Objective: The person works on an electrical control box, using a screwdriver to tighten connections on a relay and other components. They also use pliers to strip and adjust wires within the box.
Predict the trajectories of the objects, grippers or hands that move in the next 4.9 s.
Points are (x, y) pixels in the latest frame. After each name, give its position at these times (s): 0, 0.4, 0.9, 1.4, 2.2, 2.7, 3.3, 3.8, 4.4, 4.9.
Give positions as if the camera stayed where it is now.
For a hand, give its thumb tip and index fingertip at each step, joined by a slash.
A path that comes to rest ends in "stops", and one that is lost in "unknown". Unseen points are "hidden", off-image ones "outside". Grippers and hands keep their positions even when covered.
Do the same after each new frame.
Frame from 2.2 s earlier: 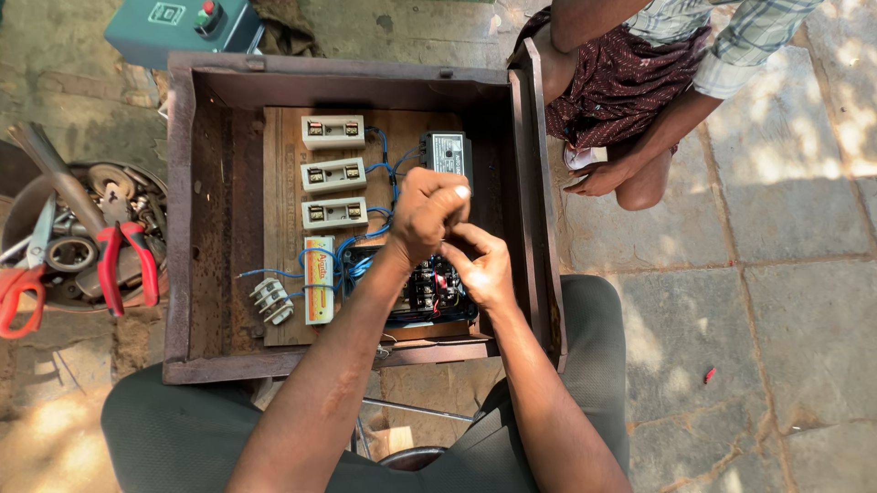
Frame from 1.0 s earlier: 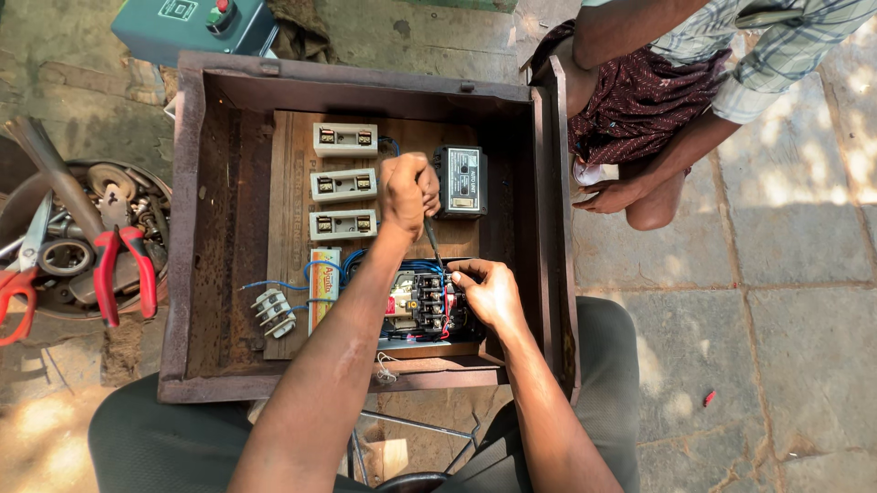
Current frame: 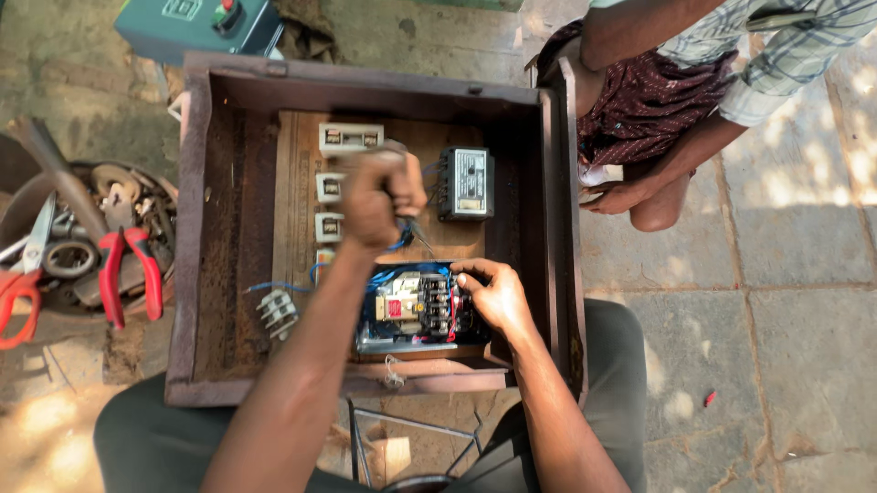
green-handled screwdriver: (408, 222) (357, 361) (490, 265) (510, 257) (504, 258) (505, 258) (506, 258) (507, 260) (541, 264) (511, 266)
left hand: (391, 156)/(390, 191) (252, 317)/(277, 356) (293, 269)/(296, 270) (281, 275)/(283, 273) (392, 279)/(394, 237) (386, 272)/(386, 261) (379, 271)/(381, 256) (375, 283)/(362, 282) (371, 275)/(374, 271) (385, 318)/(376, 311)
right hand: (458, 276)/(453, 265) (405, 359)/(398, 342) (489, 295)/(492, 293) (502, 280)/(491, 280) (495, 281)/(485, 284) (496, 283)/(485, 287) (496, 281)/(484, 285) (496, 281)/(483, 285) (524, 282)/(515, 268) (492, 271)/(511, 249)

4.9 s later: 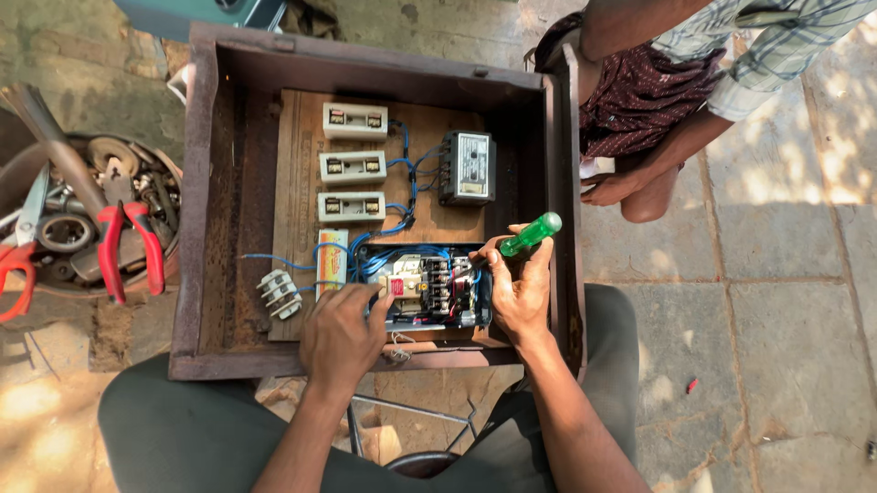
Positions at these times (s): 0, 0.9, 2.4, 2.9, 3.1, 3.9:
green-handled screwdriver: (513, 246) (482, 241) (417, 212) (440, 240) (446, 251) (453, 240)
left hand: (388, 297)/(378, 290) (387, 294)/(382, 297) (429, 177)/(442, 188) (422, 218)/(442, 248) (436, 233)/(444, 260) (462, 212)/(462, 241)
right hand: (494, 251)/(513, 229) (479, 245)/(473, 226) (474, 240)/(478, 212) (451, 262)/(452, 251) stops

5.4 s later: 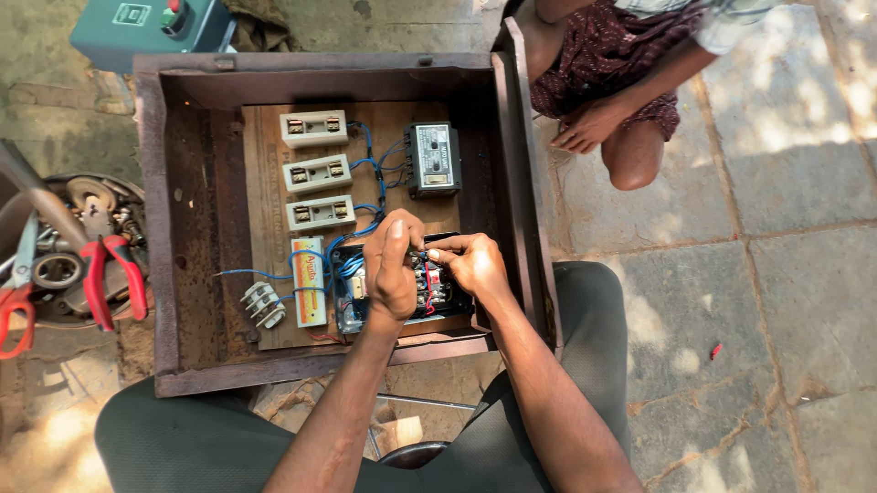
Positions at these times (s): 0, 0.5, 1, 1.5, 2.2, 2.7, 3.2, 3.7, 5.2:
green-handled screwdriver: (408, 246) (406, 228) (146, 356) (215, 359) (214, 328) (240, 307) (427, 280) (375, 236) (357, 235)
loose-ended blue wire: (255, 271) (255, 271) (255, 271) (255, 271) (255, 271) (255, 271) (255, 271) (255, 271) (274, 269)
white terminal block: (263, 304) (263, 304) (263, 304) (263, 304) (263, 304) (271, 295) (278, 288) (284, 282) hidden
left hand: (395, 227)/(415, 245) (386, 174)/(405, 206) (67, 366)/(179, 369) (125, 313)/(193, 312) (133, 285)/(195, 288) (131, 290)/(191, 272) (305, 284)/(295, 279) (300, 293)/(264, 279) (272, 288)/(270, 285)
right hand: (429, 252)/(429, 244) (429, 253)/(430, 242) (433, 251)/(437, 240) (409, 265)/(409, 239) (380, 236)/(366, 226) (255, 326)/(260, 315) (422, 301)/(420, 296) (346, 254)/(383, 258) (362, 244)/(359, 229)

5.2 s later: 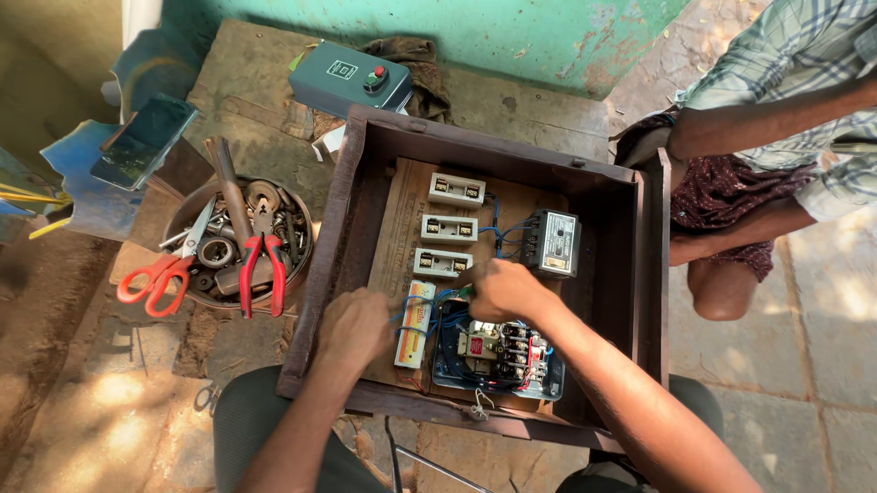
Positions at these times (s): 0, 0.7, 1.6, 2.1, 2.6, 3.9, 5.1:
green-handled screwdriver: (462, 293) (419, 288) (426, 285) (431, 290) (430, 290) (424, 302) (452, 290)
loose-ended blue wire: (403, 307) (388, 306) (390, 325) (394, 302) (393, 300) (403, 313) (405, 306)
left hand: (375, 320)/(373, 317) (362, 316)/(361, 316) (376, 296)/(373, 290) (392, 260)/(394, 258) (374, 280)/(368, 279) (374, 288)/(372, 287) (395, 316)/(392, 310)
right hand: (466, 303)/(463, 288) (412, 305)/(422, 286) (418, 310)/(425, 279) (454, 292)/(430, 275) (431, 292)/(437, 285) (417, 316)/(417, 302) (409, 300)/(424, 287)

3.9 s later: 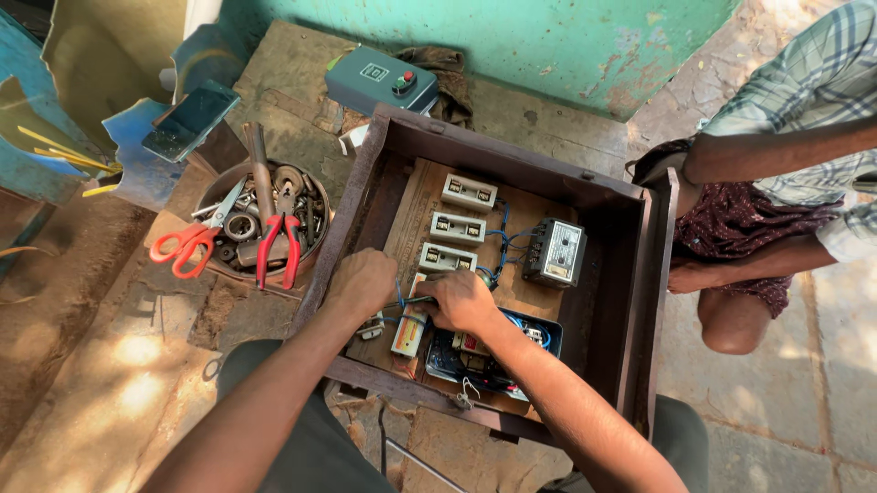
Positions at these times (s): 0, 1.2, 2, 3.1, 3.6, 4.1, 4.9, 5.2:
green-handled screwdriver: (428, 297) (456, 289) (460, 287) (450, 289) (455, 287) (454, 284) (456, 301) (460, 295)
left hand: (382, 279)/(380, 278) (399, 310)/(397, 303) (389, 287)/(382, 287) (385, 291)/(383, 286) (397, 314)/(388, 305) (383, 312)/(381, 307) (397, 305)/(384, 308) (389, 300)/(378, 297)
right hand: (419, 310)/(421, 297) (414, 295)/(430, 284) (399, 303)/(397, 290) (399, 305)/(398, 294) (402, 302)/(399, 289) (406, 309)/(401, 301) (418, 299)/(429, 287) (431, 300)/(438, 293)

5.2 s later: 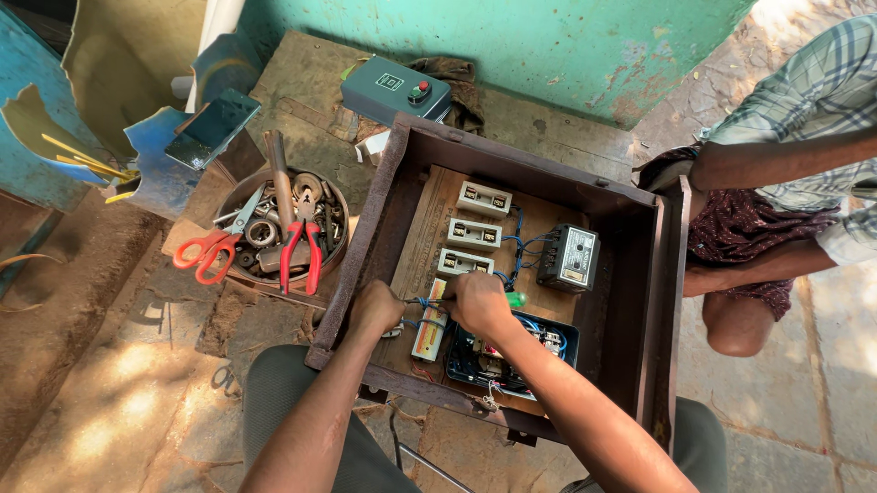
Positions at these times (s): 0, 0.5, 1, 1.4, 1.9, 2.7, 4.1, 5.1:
green-handled screwdriver: (477, 300) (538, 278) (574, 298) (570, 333) (570, 333) (571, 324) (381, 273) (374, 285)
loose-ended blue wire: (421, 301) (422, 301) (420, 302) (418, 303) (413, 299) (398, 310) (398, 310) hidden
left hand: (402, 305)/(391, 303) (416, 282)/(406, 277) (415, 290)/(407, 278) (414, 293)/(412, 294) (404, 295)/(403, 289) (321, 263)/(322, 260) (394, 305)/(394, 299) (379, 305)/(379, 307)
right hand: (445, 305)/(452, 298) (533, 288)/(540, 275) (580, 303)/(580, 306) (460, 299)/(458, 288) (412, 307)/(416, 298) (592, 328)/(596, 328) (360, 295)/(386, 270) (366, 305)/(367, 280)

